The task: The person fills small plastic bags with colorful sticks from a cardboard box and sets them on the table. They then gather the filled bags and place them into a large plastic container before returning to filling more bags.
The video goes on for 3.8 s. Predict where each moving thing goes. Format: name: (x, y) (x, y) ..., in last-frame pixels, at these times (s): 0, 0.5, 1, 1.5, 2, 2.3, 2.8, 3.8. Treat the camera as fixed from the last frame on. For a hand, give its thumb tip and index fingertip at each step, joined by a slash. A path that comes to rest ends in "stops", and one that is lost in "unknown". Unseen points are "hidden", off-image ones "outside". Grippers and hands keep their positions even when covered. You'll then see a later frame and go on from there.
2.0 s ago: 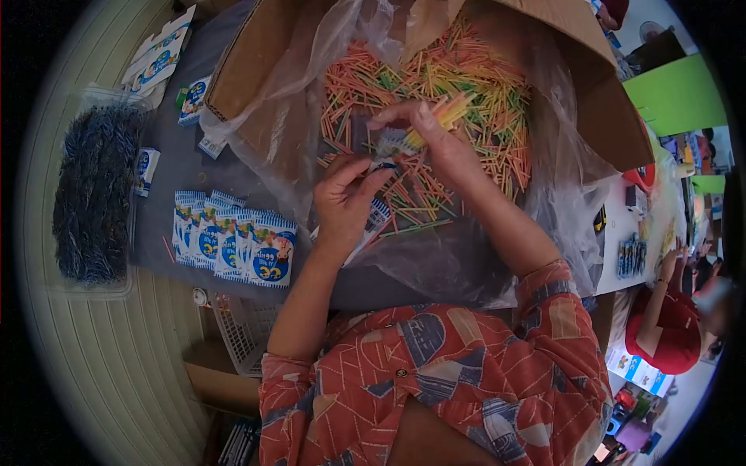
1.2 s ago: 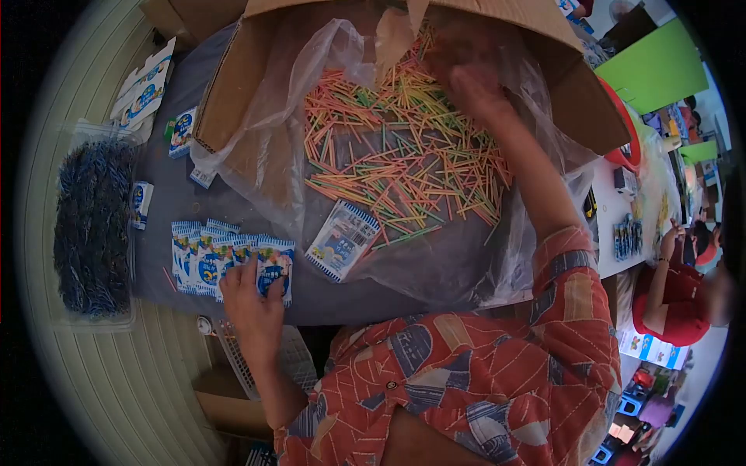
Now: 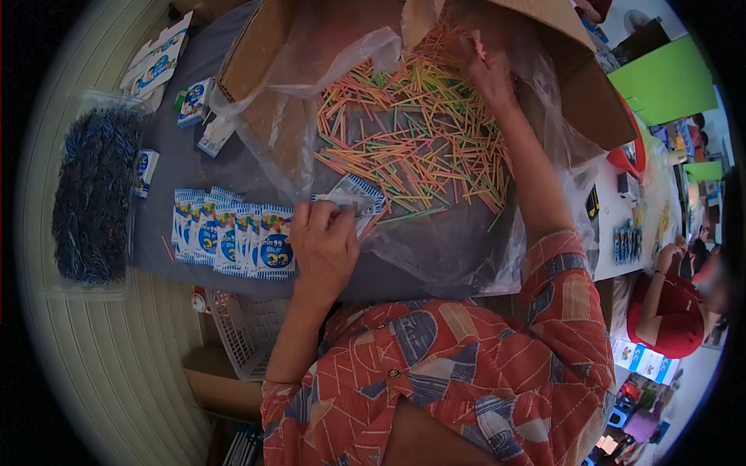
blue and white plastic bag: (344, 205) (381, 181) (397, 174) (415, 182) (288, 227) (280, 241) stops
blue and white plastic bag: hidden hidden hidden (344, 205) (344, 205) (344, 205) (353, 193) (350, 199)
bunch of colorful sticks: (478, 47) (463, 130) (479, 132) (407, 155) hidden hidden hidden hidden
left hand: (348, 222)/(350, 211) (373, 196)/(367, 187) (389, 194)/(384, 186) (410, 194)/(404, 171) (289, 236)/(279, 205) (364, 226)/(356, 201) (362, 223)/(353, 206) (345, 213)/(341, 211)
right hand: (448, 45)/(454, 44) (475, 91)/(416, 117) (510, 105)/(427, 114) (405, 127)/(375, 150) (473, 56)/(477, 51) (466, 51)/(469, 49) (460, 46)/(462, 39) (433, 86)/(400, 110)

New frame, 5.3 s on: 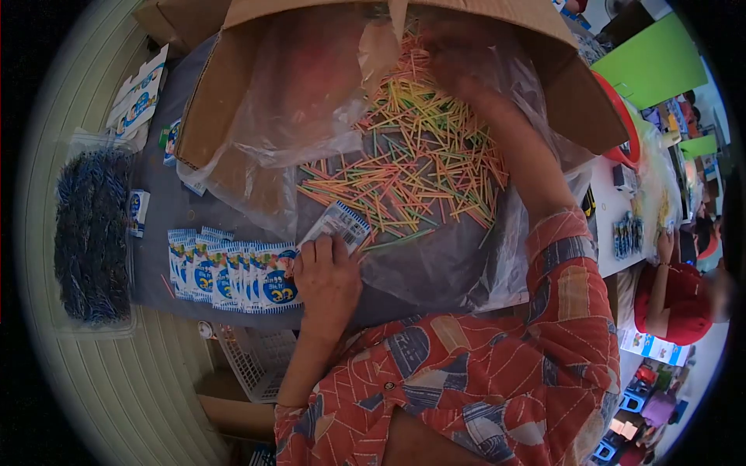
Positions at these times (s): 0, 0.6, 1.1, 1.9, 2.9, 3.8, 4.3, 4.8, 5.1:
blue and white plastic bag: (339, 228) (342, 227) (339, 232) (336, 226) (342, 220) (329, 279) (362, 263) (353, 267) (289, 264)
bunch of colorful sticks: hidden (461, 30) (441, 111) (412, 167) (345, 226) hidden hidden hidden hidden
left hand: (351, 254)/(338, 238) (344, 249)/(340, 244) (345, 259)/(343, 255) (340, 249)/(332, 240) (364, 247)/(354, 232) (308, 300)/(299, 284) (357, 275)/(350, 256) (352, 278)/(349, 260) (289, 290)/(281, 276)
right hand: (438, 51)/(434, 34) (444, 30)/(440, 24) (434, 89)/(412, 100) (409, 129)/(394, 177) (341, 201)/(311, 206) (372, 320)/(348, 318) (366, 272)/(332, 262) (357, 279)/(343, 263) (375, 242)/(360, 216)

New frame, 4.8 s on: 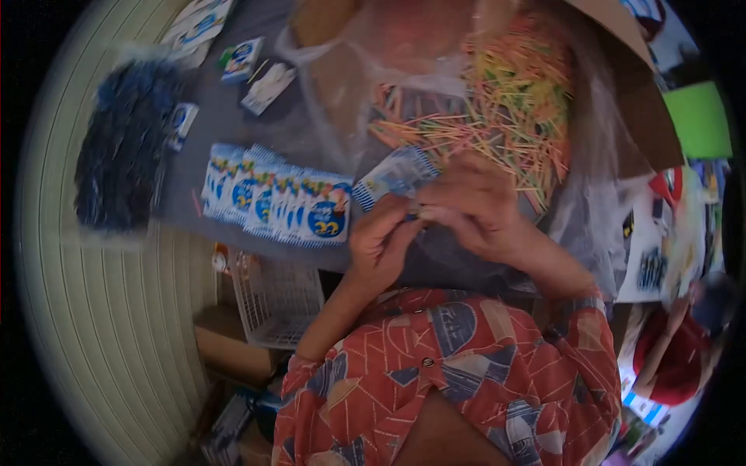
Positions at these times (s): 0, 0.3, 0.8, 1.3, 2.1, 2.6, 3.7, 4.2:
blue and white plastic bag: (415, 213) (340, 200) (327, 203) (319, 209) stops
blue and white plastic bag: (394, 176) (394, 176) (394, 176) (396, 177) (400, 175) (425, 167) (429, 179) (397, 208)
bunch of colorful sticks: hidden hidden hidden hidden (534, 77) (527, 125) hidden hidden
left hand: (415, 223)/(419, 201) (341, 222)/(337, 206) (320, 196)/(312, 179) (403, 209)/(399, 196) (403, 209)/(405, 196) (419, 186)/(413, 177) (443, 189)/(440, 174) (385, 219)/(383, 204)
right hand: (430, 218)/(424, 197) (460, 183)/(452, 153) (516, 63)/(508, 46) (508, 51)/(507, 47) (506, 69)/(517, 84) (542, 89)/(483, 122) (447, 144)/(410, 131) (416, 193)/(383, 131)

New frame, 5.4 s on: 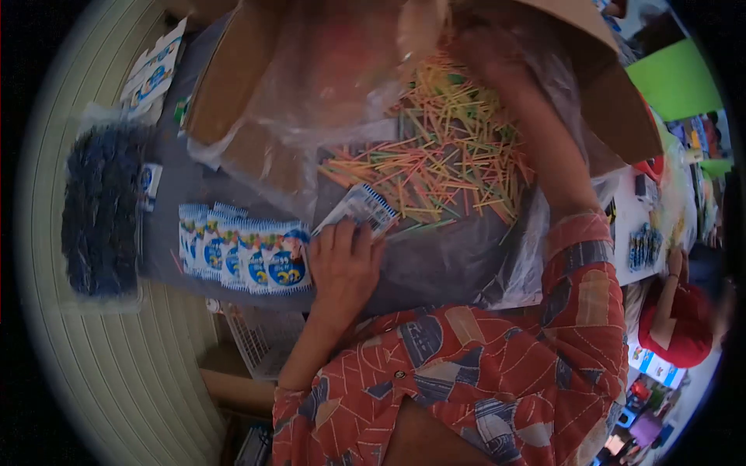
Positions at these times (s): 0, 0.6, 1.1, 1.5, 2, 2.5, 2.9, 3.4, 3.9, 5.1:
blue and white plastic bag: (359, 212) (352, 212) (361, 209) (355, 207) (389, 214) (388, 211) (383, 201) (379, 216) (363, 217) (291, 251)
bunch of colorful sticks: hidden hidden (503, 93) (426, 183) (417, 207) (422, 208) (391, 218) hidden hidden hidden
left hand: (373, 244)/(367, 225) (369, 242)/(368, 228) (361, 236)/(355, 231) (361, 244)/(356, 235) (380, 240)/(369, 227) (378, 239)/(367, 224) (369, 235)/(366, 217) (350, 234)/(363, 219) (328, 233)/(339, 214) (188, 247)/(175, 239)
right hand: (462, 43)/(468, 42) (458, 36)/(462, 12) (472, 74)/(446, 79) (417, 153)/(363, 172) (389, 202)/(353, 213) (418, 185)/(370, 216) (382, 193)/(336, 184) (328, 203)/(303, 202) (323, 263)/(290, 168) (285, 277)/(275, 244)

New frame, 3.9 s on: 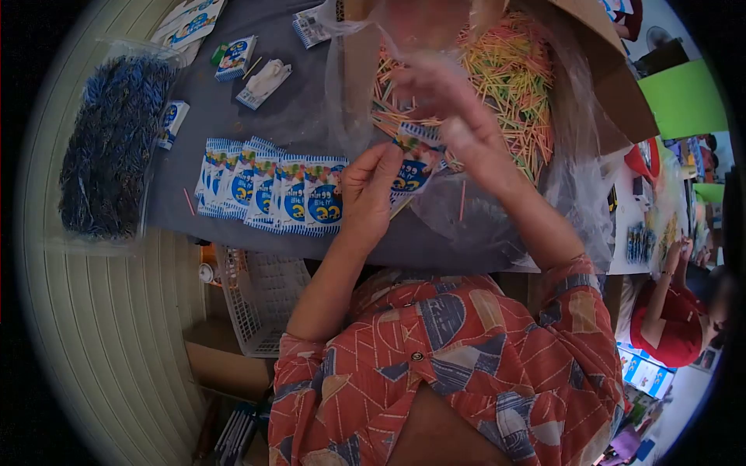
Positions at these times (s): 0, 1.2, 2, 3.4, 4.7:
blue and white plastic bag: (413, 161) (315, 199) (304, 193) hidden hidden
large stack of blue and white bags: (294, 192) (285, 195) (287, 195) (309, 210) (300, 214)
left hand: (396, 154)/(405, 142) (216, 173)/(201, 166) (268, 194)/(251, 165) (304, 244)/(245, 172) (315, 231)/(249, 178)
right hand: (434, 139)/(396, 72) (324, 212)/(320, 177) (313, 210)/(321, 137) (325, 231)/(303, 150) (317, 228)/(229, 197)

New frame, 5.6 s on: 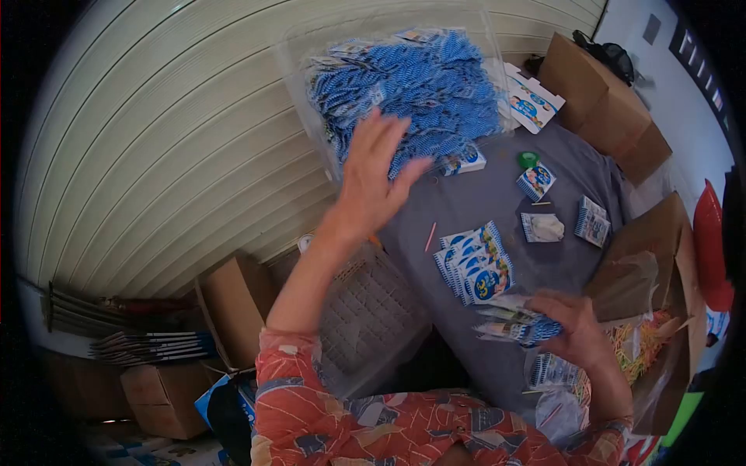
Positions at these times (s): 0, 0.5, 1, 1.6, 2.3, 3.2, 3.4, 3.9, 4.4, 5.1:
large stack of blue and white bags: (519, 323) (370, 52) (329, 64) (317, 67) (326, 56) (327, 69) stops
small stack of blue and white bags: (473, 263) (473, 263) (473, 263) (473, 263) (473, 263) (473, 263) (477, 260) (480, 245) (486, 279) (402, 31)
left hand: (424, 164)/(407, 123) (381, 74)/(366, 40) (391, 68)/(369, 39) (385, 73)/(358, 45) (376, 90)/(363, 60) (481, 250)/(461, 209) (482, 273)/(465, 224) (482, 263)/(487, 240) (474, 300)/(487, 261) (343, 154)/(290, 125)
right hand: (535, 341)/(529, 304) (407, 50)/(370, 26) (342, 60)/(315, 53) (323, 55)/(299, 55) (341, 65)/(333, 30) (489, 263)/(498, 263) (485, 288)/(493, 284) (495, 282)/(528, 248) (500, 291)/(509, 241) (434, 33)/(413, 19)

